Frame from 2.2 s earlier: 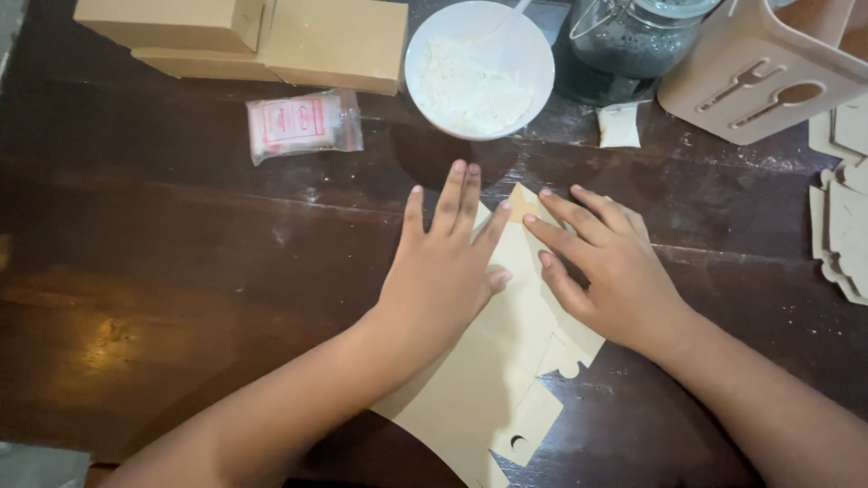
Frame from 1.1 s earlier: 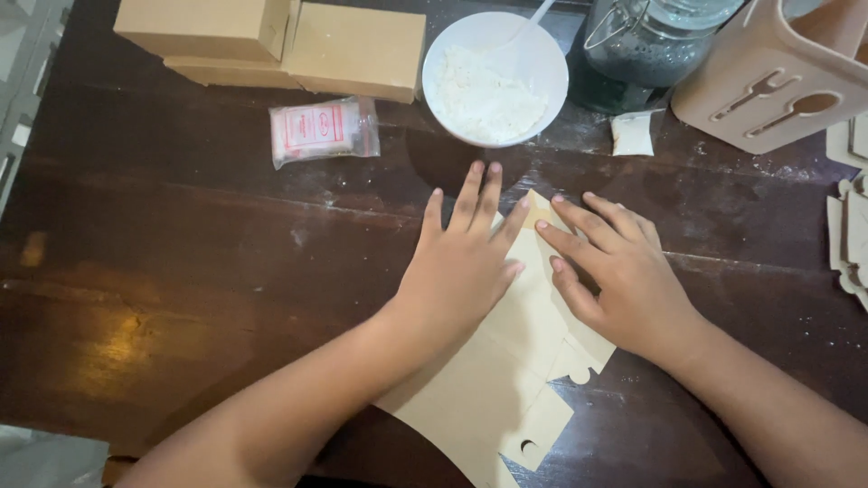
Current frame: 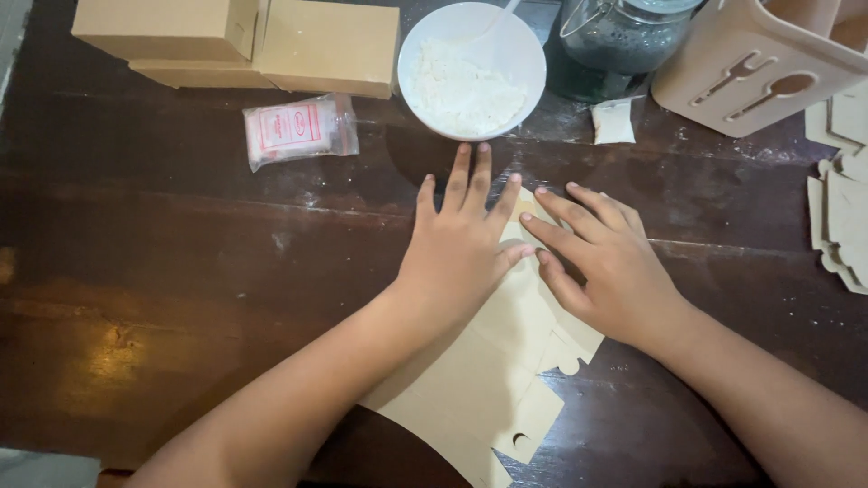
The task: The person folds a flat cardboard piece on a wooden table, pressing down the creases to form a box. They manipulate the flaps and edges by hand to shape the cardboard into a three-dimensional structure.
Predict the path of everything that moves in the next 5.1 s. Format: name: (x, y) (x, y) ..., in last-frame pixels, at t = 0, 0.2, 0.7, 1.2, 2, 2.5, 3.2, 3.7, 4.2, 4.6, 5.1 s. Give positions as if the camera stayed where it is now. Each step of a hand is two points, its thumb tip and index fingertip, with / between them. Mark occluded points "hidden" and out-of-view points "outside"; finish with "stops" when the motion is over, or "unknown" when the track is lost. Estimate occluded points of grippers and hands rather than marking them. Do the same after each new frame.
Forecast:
left hand: (533, 250)/(517, 176) (518, 265)/(509, 193) (530, 254)/(513, 184) (515, 257)/(509, 190) (533, 255)/(516, 177) (508, 270)/(508, 194) (510, 263)/(508, 190) (526, 282)/(511, 191) (516, 283)/(499, 202) (525, 269)/(511, 186) (520, 269)/(513, 191)

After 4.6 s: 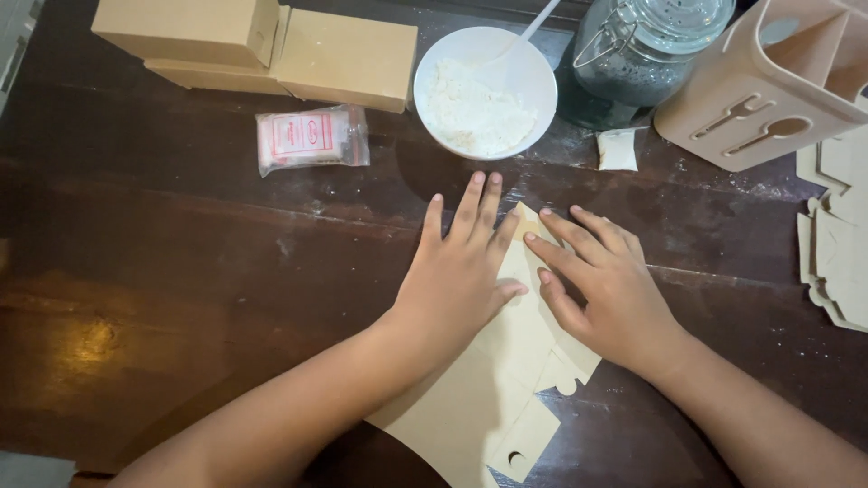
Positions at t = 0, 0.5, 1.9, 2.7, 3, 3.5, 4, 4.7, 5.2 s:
left hand: (526, 288)/(517, 206) (522, 288)/(519, 212) (514, 303)/(508, 223) (523, 276)/(517, 205) (521, 276)/(519, 204) (500, 307)/(513, 243) (495, 305)/(519, 260) (521, 302)/(523, 235) (511, 326)/(504, 258)

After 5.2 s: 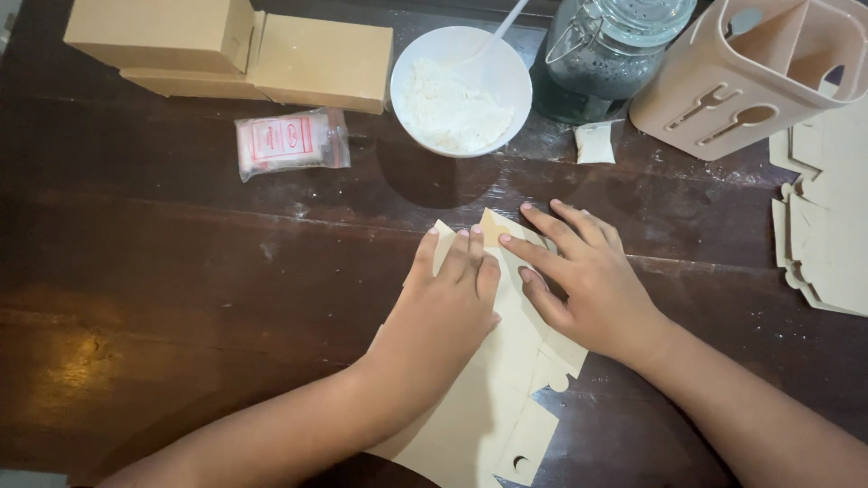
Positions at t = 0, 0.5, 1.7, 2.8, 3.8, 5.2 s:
left hand: (495, 320)/(485, 253) (491, 311)/(490, 251) (491, 319)/(494, 248) (495, 322)/(502, 238) (504, 337)/(504, 227) (510, 339)/(492, 236)

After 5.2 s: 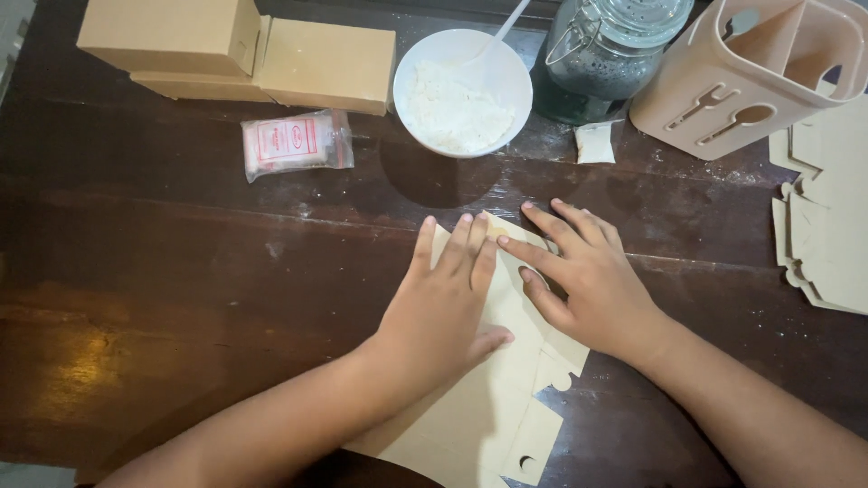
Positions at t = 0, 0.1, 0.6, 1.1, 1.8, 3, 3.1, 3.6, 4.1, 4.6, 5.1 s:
left hand: (511, 337)/(494, 234) (513, 337)/(492, 229) (510, 342)/(499, 240) (513, 338)/(494, 233) (510, 338)/(491, 244) (514, 343)/(491, 239) (512, 342)/(494, 236) (515, 342)/(499, 225) (496, 336)/(485, 259) (500, 321)/(500, 224) (505, 326)/(515, 218)
right hand: (527, 275)/(502, 247) (527, 275)/(501, 244) (527, 275)/(504, 245) (526, 275)/(500, 242) (528, 275)/(502, 245) (527, 275)/(502, 243) (527, 275)/(504, 241) (526, 275)/(502, 243) (528, 275)/(504, 247) (530, 270)/(512, 233) (533, 266)/(521, 225)

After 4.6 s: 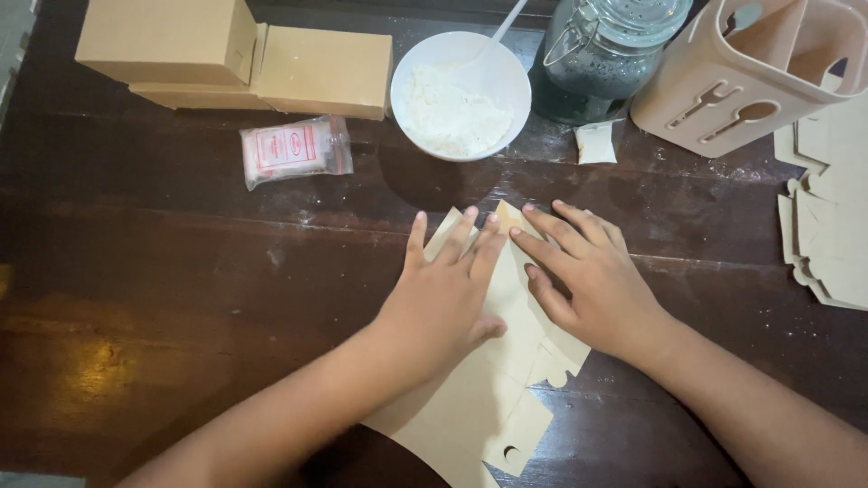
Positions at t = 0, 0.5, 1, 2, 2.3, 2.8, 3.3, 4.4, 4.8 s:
flat die-cut cardboard box blank: (462, 350) (459, 353) (465, 349) (462, 344) (462, 345) (477, 348) (477, 345) stops
left hand: (503, 325)/(501, 228) (508, 331)/(516, 222) (498, 318)/(447, 236) (501, 321)/(469, 223) (503, 323)/(490, 226) (500, 316)/(506, 239) (494, 315)/(504, 239) stops
right hand: (532, 273)/(513, 237) (535, 270)/(523, 228) (575, 246)/(571, 211) (546, 242)/(551, 229) (555, 230)/(552, 228) (532, 264)/(529, 253) (526, 274)/(523, 247) (532, 271)/(515, 229) (530, 270)/(515, 212)

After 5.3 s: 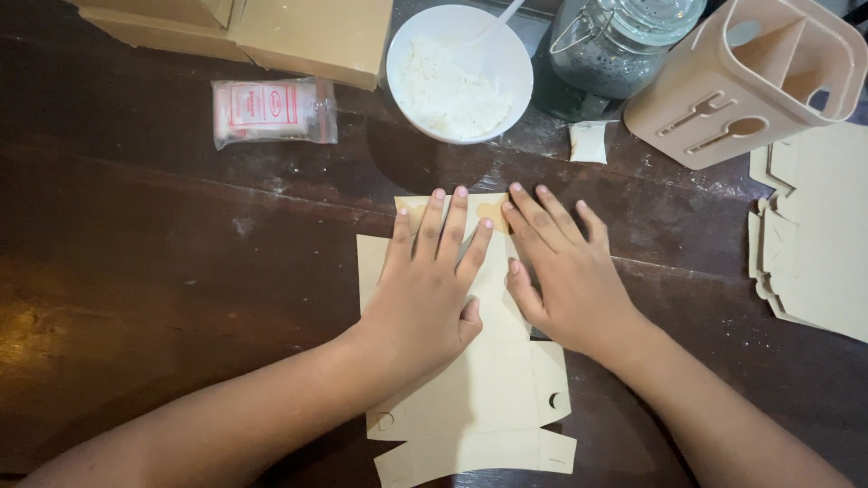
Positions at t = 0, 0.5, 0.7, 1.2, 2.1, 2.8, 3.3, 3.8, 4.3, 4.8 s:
right hand: (513, 265)/(504, 207) (522, 262)/(505, 224) (521, 260)/(504, 231) (520, 262)/(507, 206) (526, 261)/(509, 238) (532, 260)/(506, 198) (529, 256)/(506, 228) (523, 257)/(507, 201) (524, 255)/(507, 225) (520, 255)/(507, 213)

